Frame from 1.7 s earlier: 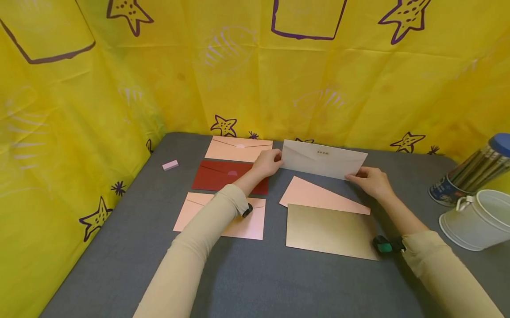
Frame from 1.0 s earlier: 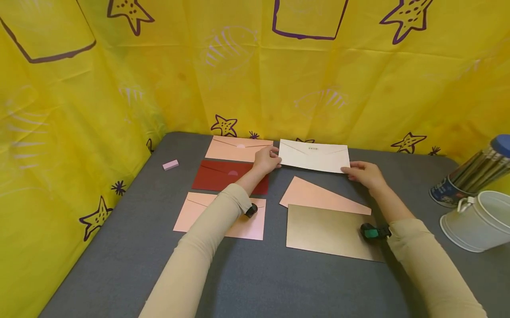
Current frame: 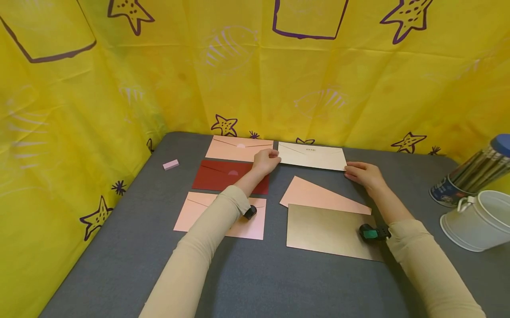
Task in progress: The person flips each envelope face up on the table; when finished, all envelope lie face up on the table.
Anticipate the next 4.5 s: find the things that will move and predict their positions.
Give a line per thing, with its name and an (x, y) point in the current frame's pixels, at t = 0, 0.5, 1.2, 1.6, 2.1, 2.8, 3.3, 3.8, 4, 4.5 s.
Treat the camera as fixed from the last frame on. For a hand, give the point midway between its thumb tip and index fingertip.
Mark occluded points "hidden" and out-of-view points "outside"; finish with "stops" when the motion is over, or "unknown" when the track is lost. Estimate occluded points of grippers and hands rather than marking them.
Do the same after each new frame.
pale pink envelope: (322, 199) (322, 199) (322, 199) (321, 200) (323, 208) (324, 210) (324, 210) (328, 206) (330, 205) (330, 197)
left hand: (277, 156) (278, 154) (293, 178) (296, 206) (291, 212) (293, 204) (292, 206) (294, 205) (295, 203) (295, 190)
right hand: (345, 166) (346, 166) (341, 182) (331, 199) (334, 216) (351, 226) (351, 226) (354, 221) (357, 219) (362, 211)

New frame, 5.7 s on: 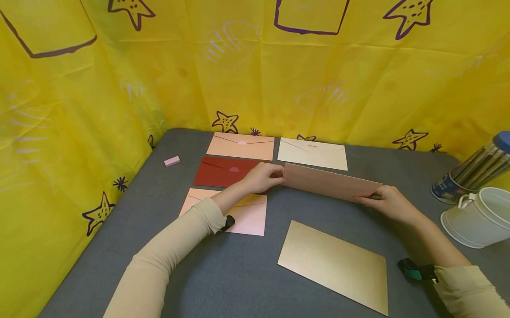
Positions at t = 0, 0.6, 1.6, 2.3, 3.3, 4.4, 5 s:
pale pink envelope: (329, 184) (321, 180) (314, 182) stops
gold envelope: (335, 265) (335, 265) (335, 265) (335, 265) (335, 263) (317, 241) (317, 241)
left hand: (283, 181) (280, 177) (276, 180) (280, 185) (293, 254) (279, 241) (279, 240)
right hand: (356, 201) (354, 194) (349, 189) (351, 191) (339, 245) (339, 248) (339, 249)

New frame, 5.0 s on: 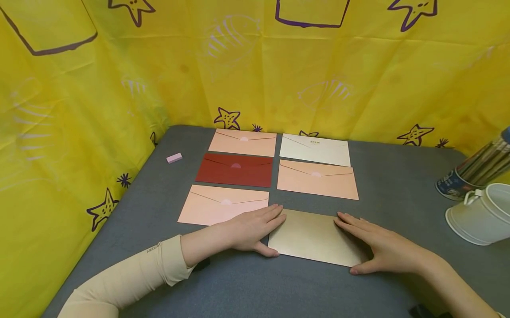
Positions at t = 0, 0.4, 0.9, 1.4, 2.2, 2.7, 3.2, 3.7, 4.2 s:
gold envelope: (319, 238) (319, 237) (323, 232) (331, 225) (327, 212) (324, 205) (322, 208) (321, 216) (321, 218)
left hand: (280, 237) (280, 236) (281, 232) (282, 222) (276, 213) (276, 206) (276, 201) (275, 209) (275, 209)
right hand: (341, 246) (341, 247) (345, 242) (351, 234) (352, 225) (360, 221) (359, 218) (356, 215) (353, 215)

